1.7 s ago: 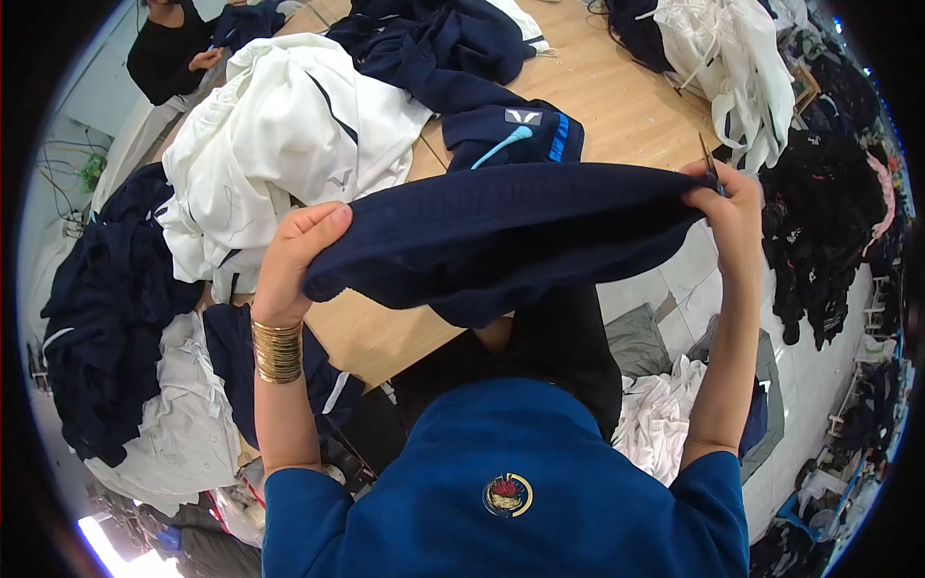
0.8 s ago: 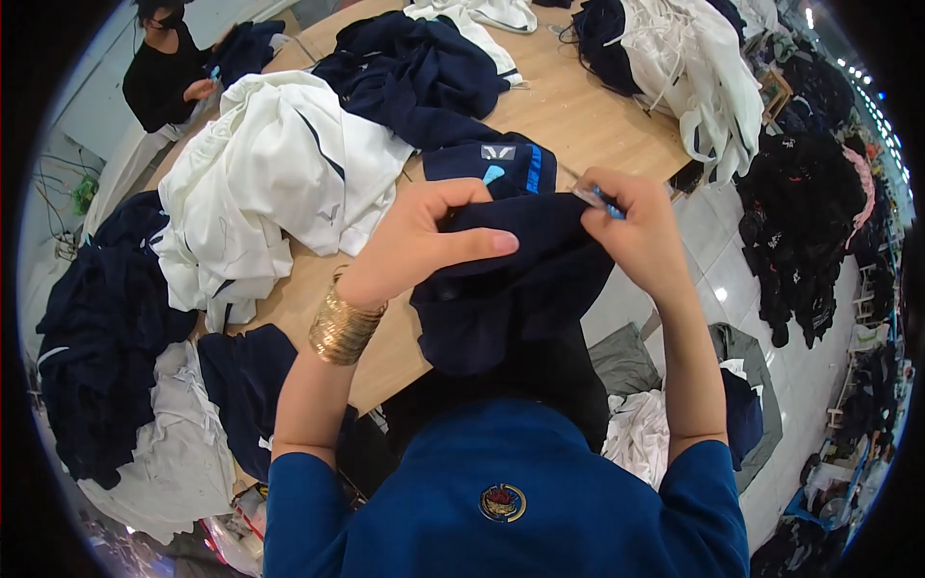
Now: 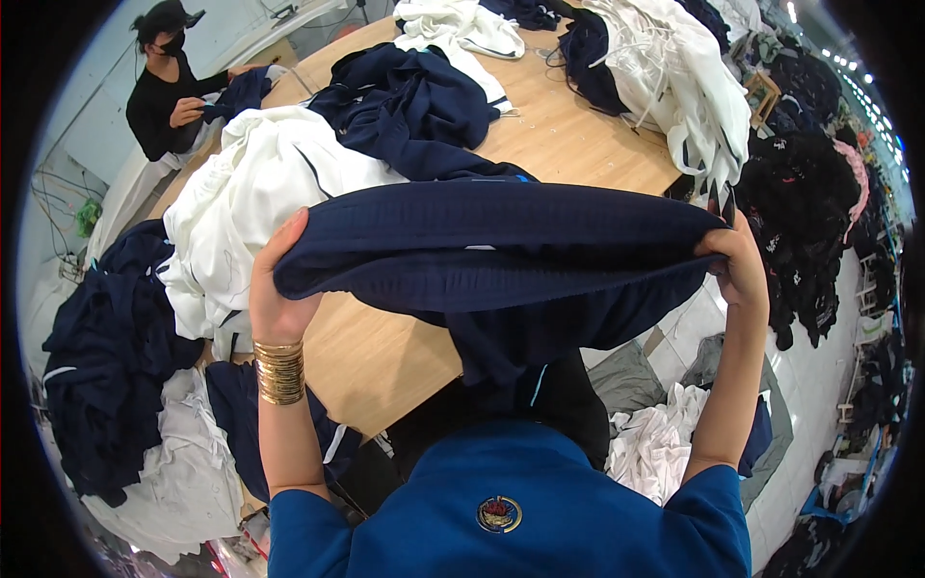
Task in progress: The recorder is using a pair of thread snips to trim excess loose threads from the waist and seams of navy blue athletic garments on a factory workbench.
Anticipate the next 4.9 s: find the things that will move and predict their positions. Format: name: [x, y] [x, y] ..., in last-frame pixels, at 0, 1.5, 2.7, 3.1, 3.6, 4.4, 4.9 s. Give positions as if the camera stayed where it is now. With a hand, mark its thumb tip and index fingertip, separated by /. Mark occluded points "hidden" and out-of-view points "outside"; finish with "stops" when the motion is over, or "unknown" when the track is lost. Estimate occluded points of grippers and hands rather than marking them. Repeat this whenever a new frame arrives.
navy shorts with light blue stripe: [506, 267] [536, 318] [539, 156] [429, 256] [446, 267] [451, 261] [423, 264]
blue-handled thread snips: [724, 214] [697, 236] hidden [420, 389] [621, 268] [573, 332] [540, 349]
left hand: [286, 255]/[305, 210] [489, 296]/[492, 283] [310, 49]/[301, 38] [273, 245]/[279, 220] [382, 326]/[384, 317] [462, 303]/[468, 298] [458, 351]/[457, 336]
right hand: [701, 240]/[703, 231] [683, 280]/[664, 268] [749, 41]/[744, 22] [409, 389]/[403, 362] [598, 260]/[606, 256] [572, 323]/[562, 300] [542, 344]/[532, 328]

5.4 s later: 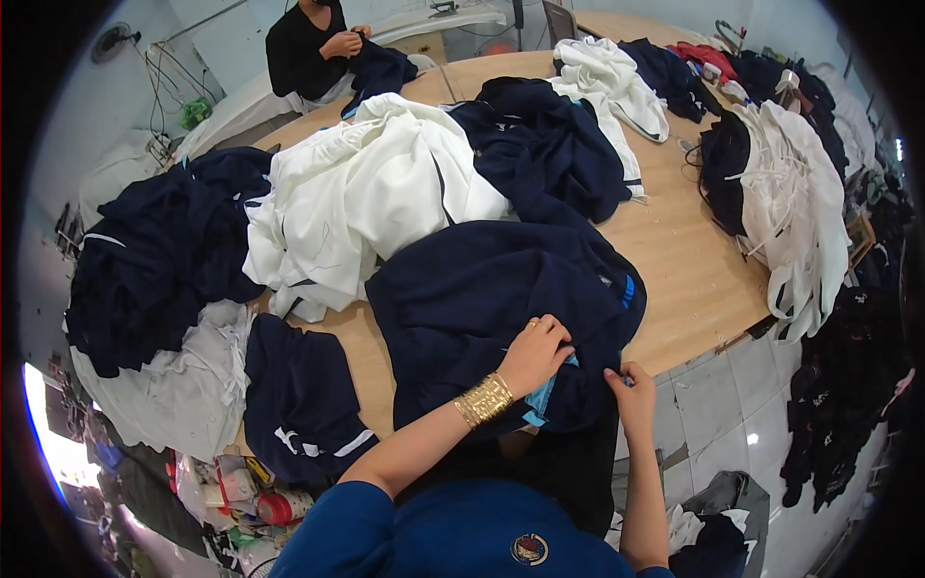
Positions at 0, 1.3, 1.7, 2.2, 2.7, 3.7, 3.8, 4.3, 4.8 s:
navy shorts with light blue stripe: [491, 311] [520, 340] [513, 331] [519, 319] [503, 320] [520, 328] stops
blue-handled thread snips: [627, 380] [689, 363] [648, 364] [649, 362] [640, 392] [603, 410] [601, 410] [597, 409] [643, 399]
left hand: [566, 352]/[565, 337] [466, 308]/[471, 322] [492, 341]/[487, 338] [533, 345]/[527, 341] [564, 388]/[553, 393] [576, 377]/[576, 393] [575, 377]/[575, 392] [577, 380]/[574, 395] [571, 380]/[570, 388]
right hand: [604, 373]/[617, 376] [668, 352]/[665, 355] [628, 364]/[626, 370] [630, 358]/[627, 364] [627, 373]/[635, 368] [592, 420]/[616, 400] [591, 419]/[614, 399] [588, 420]/[614, 400] [615, 394]/[632, 379]

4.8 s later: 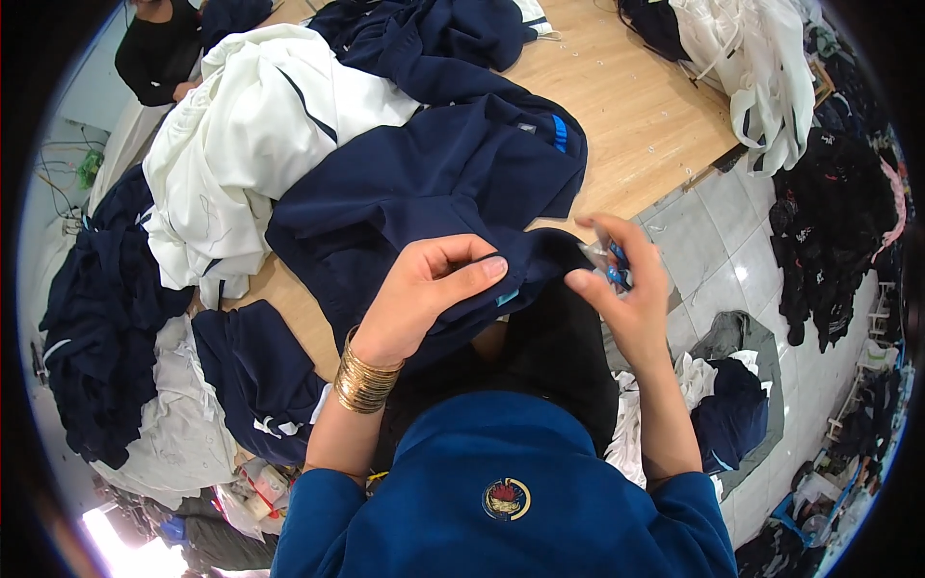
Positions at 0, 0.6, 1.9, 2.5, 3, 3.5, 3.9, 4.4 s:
navy shorts with light blue stripe: [412, 217] [440, 230] [407, 209] [426, 213] [430, 211] stops
blue-handled thread snips: [610, 264] [669, 188] [613, 286] [565, 286] stops
left hand: [502, 264]/[506, 274] [461, 303]/[484, 271] [493, 268]/[498, 241] [512, 278]/[509, 241] [516, 281]/[510, 244] stops
right hand: [570, 266]/[588, 241] [624, 202]/[631, 215] [579, 287]/[579, 240] [545, 305]/[575, 282] [543, 302]/[573, 283] [542, 304]/[571, 282] [545, 303]/[572, 286] [547, 298]/[572, 287]

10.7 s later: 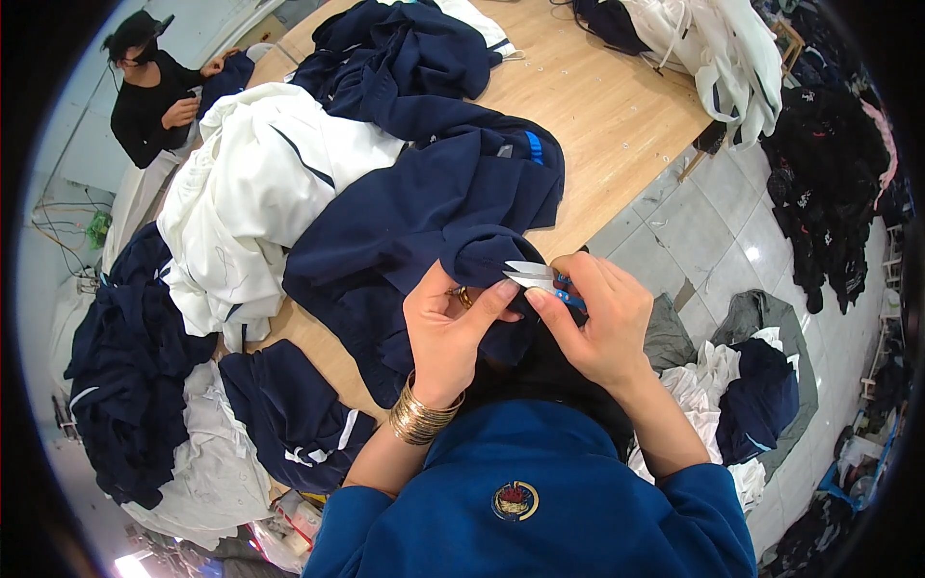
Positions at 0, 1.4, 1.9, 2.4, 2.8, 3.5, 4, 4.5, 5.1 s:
navy shorts with light blue stripe: [419, 234] [416, 238] [390, 278] [405, 269] [414, 265] [404, 256] [461, 280] [513, 245] [516, 259]
blue-handled thread snips: [541, 279] [548, 278] [560, 262] [622, 142] [444, 260] [421, 298] [511, 233] [730, 165] [671, 185]
left hand: [509, 284]/[499, 252] [508, 286]/[499, 253] [514, 294]/[507, 285] [346, 352]/[341, 338] [337, 307]/[341, 300] [370, 316]/[373, 305] [381, 281]/[369, 253] [331, 227]/[353, 234] [398, 201]/[421, 204]
right hand: [533, 294]/[556, 275] [539, 289]/[562, 273] [528, 293]/[528, 254] [600, 138]/[595, 132] [420, 264]/[420, 261] [395, 303]/[381, 277] [480, 265]/[476, 244] [678, 172]/[682, 170] [639, 197]/[641, 182]

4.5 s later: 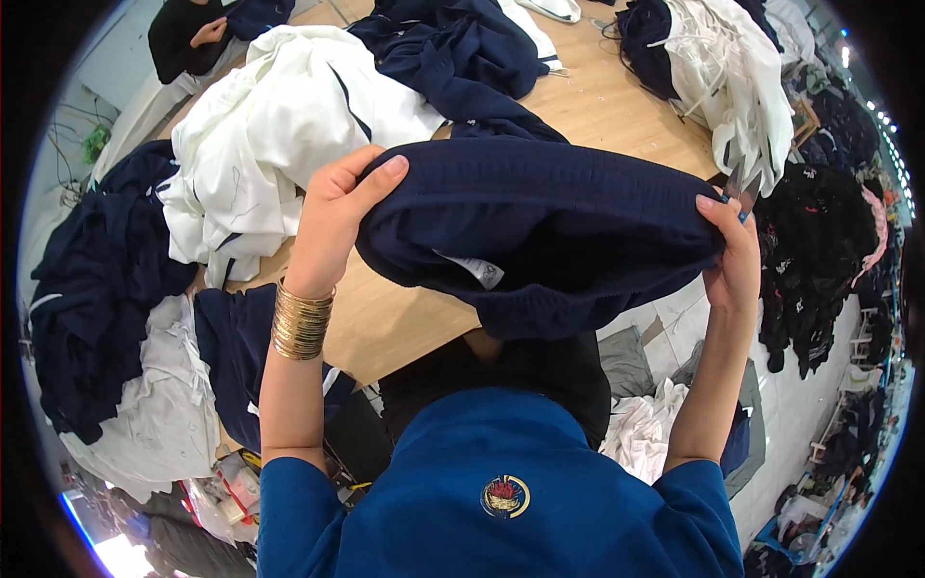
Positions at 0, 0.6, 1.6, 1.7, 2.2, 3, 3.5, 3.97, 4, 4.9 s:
navy shorts with light blue stripe: [542, 231] [543, 243] [549, 202] [543, 198] [503, 198] [493, 223] [504, 258] [563, 235] [571, 229] [537, 246]
blue-handled thread snips: [740, 199] [691, 206] [771, 216] [770, 213] [598, 233] [501, 360] [628, 288] [718, 199] [729, 193] [751, 212]
left hand: [400, 160]/[413, 176] [479, 153]/[490, 165] [363, 140]/[395, 134] [370, 140]/[405, 130] [440, 173]/[459, 94] [426, 219]/[422, 115] [466, 272]/[491, 162] [477, 271]/[495, 201] [465, 264]/[478, 198] [393, 216]/[416, 211]
right hand: [699, 197]/[702, 197] [666, 209]/[666, 199] [764, 176]/[761, 179] [760, 178]/[756, 179] [549, 237]/[549, 192] [495, 356]/[477, 336] [571, 275]/[587, 226] [656, 188]/[668, 186] [678, 179]/[689, 176] [721, 180]/[733, 203]

